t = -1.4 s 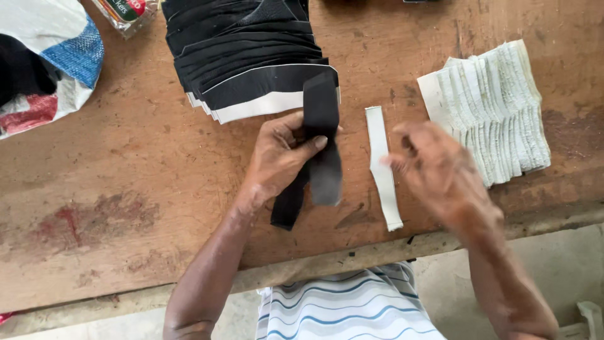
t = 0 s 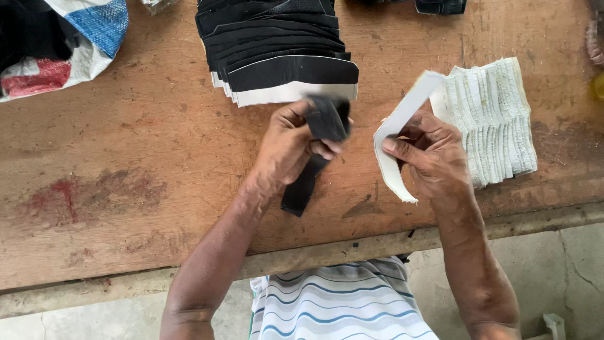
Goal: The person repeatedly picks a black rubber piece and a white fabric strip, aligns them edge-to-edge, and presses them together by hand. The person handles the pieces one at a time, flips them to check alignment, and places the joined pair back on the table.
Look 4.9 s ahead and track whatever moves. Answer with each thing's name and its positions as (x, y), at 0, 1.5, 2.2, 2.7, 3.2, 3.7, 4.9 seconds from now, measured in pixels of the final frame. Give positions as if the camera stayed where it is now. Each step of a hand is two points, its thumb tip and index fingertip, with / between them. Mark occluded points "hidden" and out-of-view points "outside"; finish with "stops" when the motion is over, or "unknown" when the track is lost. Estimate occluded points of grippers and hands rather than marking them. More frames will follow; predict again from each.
black rubber piece: (328, 121) (343, 159) (343, 148) (347, 153) (336, 151) (332, 144) (416, 124)
white fabric strip: (387, 137) (378, 144) (376, 134) (384, 152) (379, 135) (375, 141) (383, 176)
left hand: (326, 120)/(334, 105) (347, 138)/(353, 127) (346, 135)/(354, 118) (338, 140)/(350, 130) (347, 137)/(352, 124) (341, 135)/(345, 120) (420, 119)/(429, 119)
right hand: (388, 143)/(391, 122) (384, 138)/(389, 127) (381, 139)/(381, 121) (385, 142)/(382, 128) (379, 144)/(379, 128) (375, 147)/(377, 135) (452, 144)/(461, 138)

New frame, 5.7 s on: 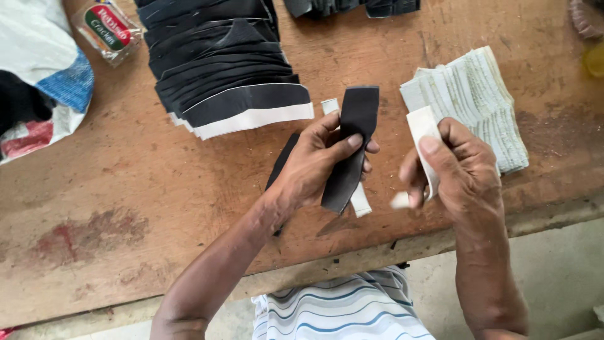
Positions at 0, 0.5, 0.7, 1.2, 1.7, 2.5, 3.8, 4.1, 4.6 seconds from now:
black rubber piece: (351, 149) (309, 164) (307, 151) (293, 141) (280, 130) (327, 140) (323, 142) stops
white fabric strip: (426, 146) (366, 137) (335, 147) (339, 149) (363, 157) (357, 124) (354, 129) (354, 130) (350, 137)
left hand: (360, 139)/(367, 122) (325, 182)/(328, 139) (337, 182)/(328, 132) (317, 160)/(312, 129) (294, 132)/(294, 110) (329, 148)/(327, 127) (327, 153)/(322, 132) (327, 153)/(322, 134) (329, 155)/(325, 136)
right hand: (432, 142)/(426, 155) (360, 159)/(375, 144) (351, 174)/(345, 157) (344, 173)/(349, 150) (359, 169)/(353, 155) (357, 140)/(358, 118) (353, 145)/(353, 130) (353, 145)/(355, 130) (345, 151)/(347, 134)

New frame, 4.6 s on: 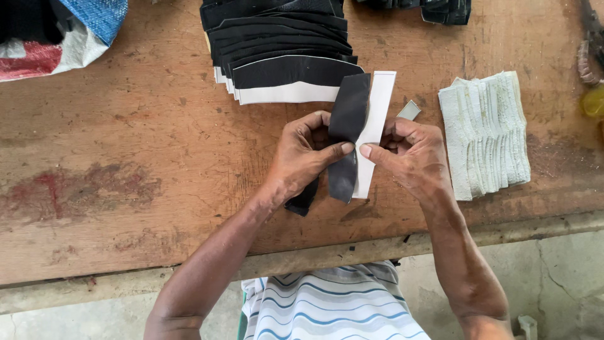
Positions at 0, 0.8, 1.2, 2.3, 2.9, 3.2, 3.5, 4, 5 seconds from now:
black rubber piece: (346, 138) (341, 137) (338, 137) (332, 143) (337, 143) (337, 148) (340, 149) (341, 152) (340, 157)
white fabric strip: (371, 135) (367, 136) (362, 140) (357, 147) (360, 145) (359, 149) (364, 150) (365, 150) (362, 155)
left hand: (353, 148)/(349, 130) (350, 144)/(344, 125) (348, 147)/(345, 125) (349, 144)/(341, 123) (345, 137)/(342, 119) (347, 141)/(347, 124) (353, 144)/(351, 122) (355, 144)/(352, 120) (347, 139)/(345, 125)
right hand: (365, 148)/(367, 132) (363, 142)/(364, 133) (358, 143)/(360, 137) (356, 140)/(357, 134) (360, 138)/(363, 131) (357, 140)/(359, 133) (368, 132)/(367, 125) (369, 131)/(368, 124) (364, 138)/(365, 125)

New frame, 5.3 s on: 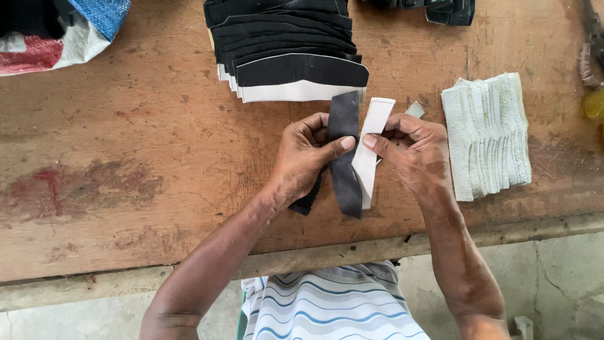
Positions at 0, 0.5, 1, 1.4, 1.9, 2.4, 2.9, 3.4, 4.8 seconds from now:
black rubber piece: (343, 156) (344, 155) (342, 157) (341, 156) (339, 165) (340, 160) (341, 162) (341, 165) (343, 172)
white fabric strip: (367, 154) (366, 152) (365, 156) (364, 155) (362, 159) (364, 155) (365, 153) (365, 157) (366, 166)
left hand: (352, 142)/(348, 126) (352, 145)/(350, 127) (356, 149)/(352, 126) (354, 142)/(351, 123) (357, 146)/(355, 128) (352, 138)/(350, 120) (352, 138)/(347, 117) (353, 144)/(348, 122) (355, 141)/(360, 132)

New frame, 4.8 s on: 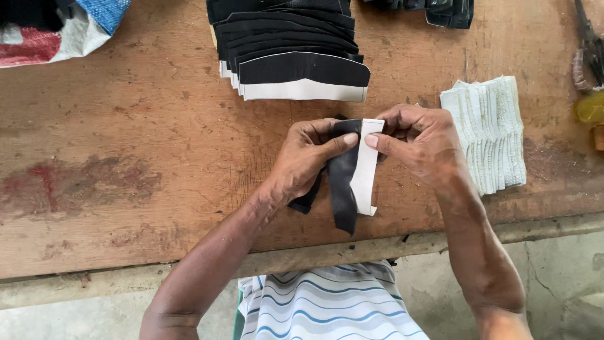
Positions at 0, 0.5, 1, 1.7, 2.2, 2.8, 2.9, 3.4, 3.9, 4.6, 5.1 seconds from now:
black rubber piece: (342, 172) (339, 173) (337, 176) (335, 176) (335, 177) (333, 183) (333, 183) (338, 165) (329, 156) (386, 136) (372, 155)
white fabric strip: (364, 166) (361, 167) (360, 170) (358, 170) (359, 172) (357, 178) (357, 179) (361, 156) (348, 133) (356, 135) (348, 148)
left hand: (354, 141)/(359, 132) (351, 135)/(355, 127) (353, 140)/(355, 129) (347, 134)/(352, 130) (350, 138)/(353, 132) (351, 141)/(355, 136) (349, 145)/(352, 140) (346, 142)/(349, 125) (330, 120)/(331, 106) (353, 147)/(355, 126) (355, 159)/(349, 139)
right hand: (371, 138)/(372, 126) (370, 131)/(371, 120) (367, 130)/(368, 122) (363, 132)/(365, 125) (364, 134)/(364, 127) (359, 137)/(358, 132) (357, 139)/(357, 133) (359, 137)/(357, 135) (385, 133)/(371, 129) (386, 136)/(386, 119) (372, 159)/(370, 142)

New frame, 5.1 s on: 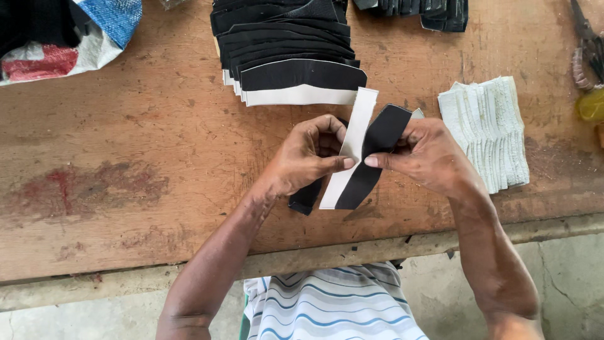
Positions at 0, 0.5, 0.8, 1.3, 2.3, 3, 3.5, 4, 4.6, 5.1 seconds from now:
black rubber piece: (374, 158) (373, 153) (373, 143) (371, 142) (368, 148) (364, 153) (363, 157) (362, 157) (368, 154) (364, 160)
white fabric strip: (349, 151) (347, 143) (346, 139) (345, 140) (342, 144) (340, 151) (340, 155) (339, 156) (343, 152) (341, 157)
left hand: (356, 162)/(350, 143) (355, 156)/(353, 135) (354, 153)/(351, 133) (352, 144)/(350, 129) (353, 148)/(346, 129) (352, 146)/(348, 125) (352, 150)/(348, 128) (351, 151)/(349, 130) (344, 142)/(345, 127) (349, 145)/(346, 120)
right hand: (373, 161)/(371, 145) (368, 153)/(370, 141) (368, 149)/(367, 130) (365, 150)/(364, 131) (363, 144)/(360, 131) (369, 126)/(358, 124) (366, 131)/(358, 130) (364, 131)/(358, 129) (361, 144)/(359, 131) (357, 146)/(357, 134)

